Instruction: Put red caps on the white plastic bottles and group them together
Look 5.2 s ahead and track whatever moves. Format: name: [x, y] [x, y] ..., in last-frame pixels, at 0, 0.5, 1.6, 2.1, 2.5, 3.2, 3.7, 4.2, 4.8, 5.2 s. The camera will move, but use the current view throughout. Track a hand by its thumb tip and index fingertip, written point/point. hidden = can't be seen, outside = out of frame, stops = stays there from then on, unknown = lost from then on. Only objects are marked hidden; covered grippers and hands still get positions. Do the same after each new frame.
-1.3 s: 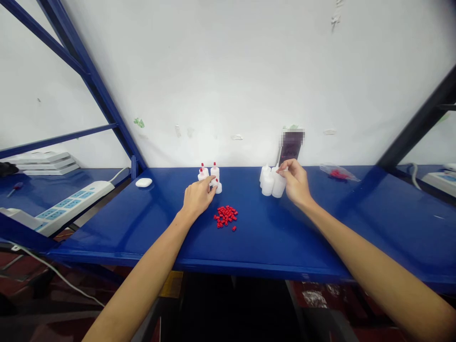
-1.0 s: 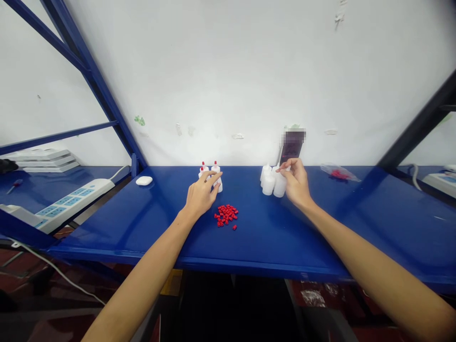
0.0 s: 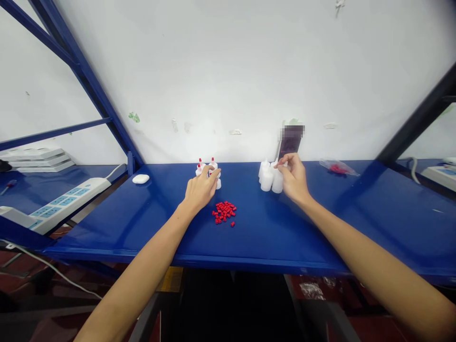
stack of white plastic nozzle tops: [277, 182] [277, 182] [278, 182] [275, 188] [261, 199] [259, 199] [259, 199] [259, 199] [253, 201] [250, 200]
left hand: [216, 180]/[219, 170] [219, 177]/[218, 165] [219, 178]/[214, 172] [218, 179]/[216, 173] [218, 179]/[217, 172] [221, 180]/[221, 174] [224, 180]/[225, 175] [220, 182]/[221, 179] [233, 200]/[232, 203] [239, 209]/[237, 209]
right hand: [279, 166]/[282, 164] [280, 166]/[283, 164] [280, 166]/[282, 164] [277, 172]/[280, 173] [258, 187]/[260, 186] [254, 188]/[252, 188] [253, 189]/[251, 189] [252, 189]/[251, 189] [248, 189]/[244, 194] [244, 195]/[242, 192]

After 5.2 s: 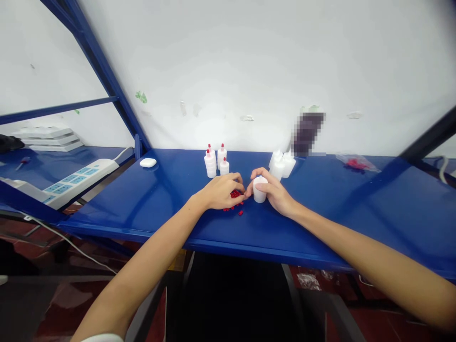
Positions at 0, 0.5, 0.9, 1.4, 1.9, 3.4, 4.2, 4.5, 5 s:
stack of white plastic nozzle tops: [260, 189] [260, 182] [259, 184] [259, 185] [259, 185] [260, 185] [264, 190] [265, 192] [271, 193]
small red cap: hidden hidden [242, 184] [242, 183] [246, 180] [250, 172] [255, 173] [246, 165] [233, 154]
left hand: [248, 198]/[245, 197] [247, 191]/[247, 193] [235, 178]/[235, 180] [242, 183]/[242, 183] [246, 181]/[246, 182] [253, 170]/[249, 173] [257, 174]/[255, 175] [262, 176]/[261, 177] [272, 183]/[270, 182]
right hand: [255, 183]/[252, 180] [251, 184]/[250, 177] [250, 186]/[249, 179] [252, 187]/[257, 183] [251, 186]/[255, 183] [253, 177]/[252, 184] [259, 169]/[251, 189] [257, 170]/[256, 193] [260, 170]/[265, 196]

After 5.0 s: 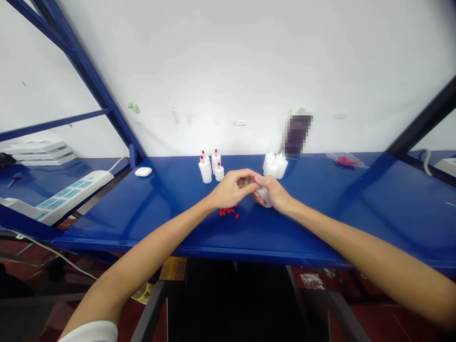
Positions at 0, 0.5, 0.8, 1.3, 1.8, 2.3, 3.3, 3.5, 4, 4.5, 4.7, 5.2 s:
stack of white plastic nozzle tops: [264, 196] [262, 190] [271, 186] [261, 190] [258, 192] [256, 197] [254, 198] [255, 198] [255, 197] [254, 197] [254, 197] [261, 192]
white plastic nozzle top: hidden [213, 160] [220, 164] [242, 171] [241, 175] [232, 172] [216, 167] stops
small red cap: [226, 161] [216, 152] [223, 160] [235, 171] hidden hidden [219, 155] [219, 157] stops
small red cap: hidden hidden hidden hidden hidden hidden hidden hidden hidden hidden [224, 193] [249, 179]
left hand: [264, 186]/[263, 185] [217, 156]/[218, 155] [221, 160]/[222, 158] [227, 171]/[230, 167] [244, 178]/[246, 177] [251, 176]/[255, 171] [224, 170]/[223, 163] [225, 173]/[225, 164] [221, 169]/[223, 165] [219, 194]/[225, 193] [220, 194]/[226, 195] [249, 182]/[248, 179]
right hand: [252, 175]/[259, 199] [247, 183]/[255, 193] [254, 186]/[263, 191] [248, 187]/[254, 195] [244, 191]/[251, 197] [243, 197]/[250, 200] [242, 200]/[248, 202] [242, 200]/[248, 202] [242, 201]/[248, 202] [242, 200]/[248, 202] [242, 201]/[248, 202] [253, 179]/[255, 197]

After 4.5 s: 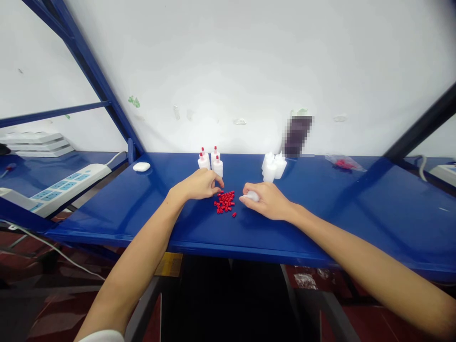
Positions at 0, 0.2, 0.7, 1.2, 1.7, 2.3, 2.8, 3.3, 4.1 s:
stack of white plastic nozzle tops: [252, 196] [252, 196] [259, 191] [260, 193] [258, 191] [255, 193] [256, 190] [261, 191] [259, 192]
white plastic nozzle top: hidden hidden [255, 185] [255, 187] [243, 167] [211, 155] [218, 161] stops
small red cap: hidden [222, 191] [248, 177] [241, 168] [235, 159] [216, 150] stops
left hand: [217, 192]/[223, 191] [218, 192]/[225, 193] [248, 181]/[247, 178] [258, 184]/[255, 179] [237, 160]/[234, 160] [217, 154]/[216, 152] [231, 189]/[230, 192] [236, 192]/[235, 193] [256, 181]/[256, 179]
right hand: [240, 199]/[246, 200] [240, 199]/[246, 200] [251, 177]/[253, 195] [251, 175]/[250, 195] [252, 173]/[249, 189] [247, 180]/[249, 194] [246, 183]/[250, 194] [251, 171]/[252, 188] [252, 172]/[252, 194]

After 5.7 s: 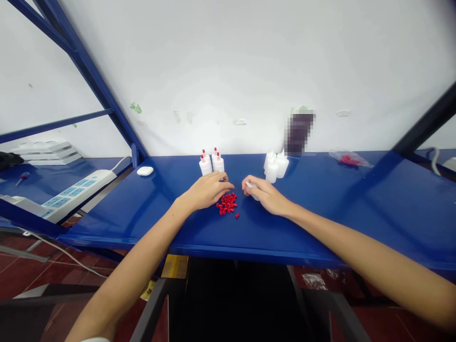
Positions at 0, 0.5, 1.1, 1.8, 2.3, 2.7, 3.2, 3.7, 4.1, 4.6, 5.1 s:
stack of white plastic nozzle tops: [252, 186] [253, 187] [257, 188] [259, 187] [269, 185] [279, 182] [288, 149] [278, 155] hidden hidden hidden
stack of white plastic nozzle tops: [271, 172] [271, 172] [271, 172] [271, 172] [271, 172] [271, 172] [271, 172] [271, 172] [266, 172] [255, 181] [255, 183]
white plastic nozzle top: hidden [251, 186] [253, 186] [255, 186] [236, 182] [209, 175] [209, 180] stops
left hand: [228, 190]/[233, 191] [237, 189]/[238, 189] [240, 190]/[241, 190] [248, 192]/[250, 190] [227, 177]/[227, 179] [208, 173]/[203, 177] [209, 172]/[201, 179] [225, 181]/[218, 187] [231, 186]/[226, 191] [238, 196]/[237, 198] [241, 190]/[243, 192]
right hand: [248, 189]/[245, 191] [246, 185]/[248, 191] [243, 186]/[252, 196] [247, 188]/[247, 191] [250, 182]/[249, 181] [263, 184]/[265, 178] [285, 157]/[293, 143] [277, 161]/[278, 150] [271, 165]/[270, 155] [258, 163]/[253, 168] [257, 166]/[254, 171]

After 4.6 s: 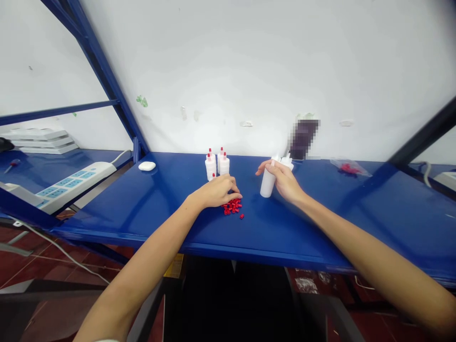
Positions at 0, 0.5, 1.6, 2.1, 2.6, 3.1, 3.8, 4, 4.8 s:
stack of white plastic nozzle tops: [268, 182] [268, 184] [282, 190] [276, 188] [273, 191] [273, 191] [270, 189] [268, 188] [267, 181]
white plastic nozzle top: [271, 171] [271, 173] [279, 183] [274, 180] [213, 170] [214, 174] stops
left hand: [243, 197]/[241, 198] [245, 191]/[247, 193] [287, 178]/[285, 170] [271, 167]/[274, 163] [215, 168]/[215, 166] [219, 172]/[219, 165] [234, 192]/[237, 193] stops
right hand: [265, 165]/[260, 170] [265, 168]/[260, 173] [278, 166]/[269, 183] [275, 165]/[265, 182] [269, 171]/[266, 184] [266, 173]/[264, 187] [262, 171]/[258, 190] [259, 173]/[257, 189] [257, 176]/[256, 185]

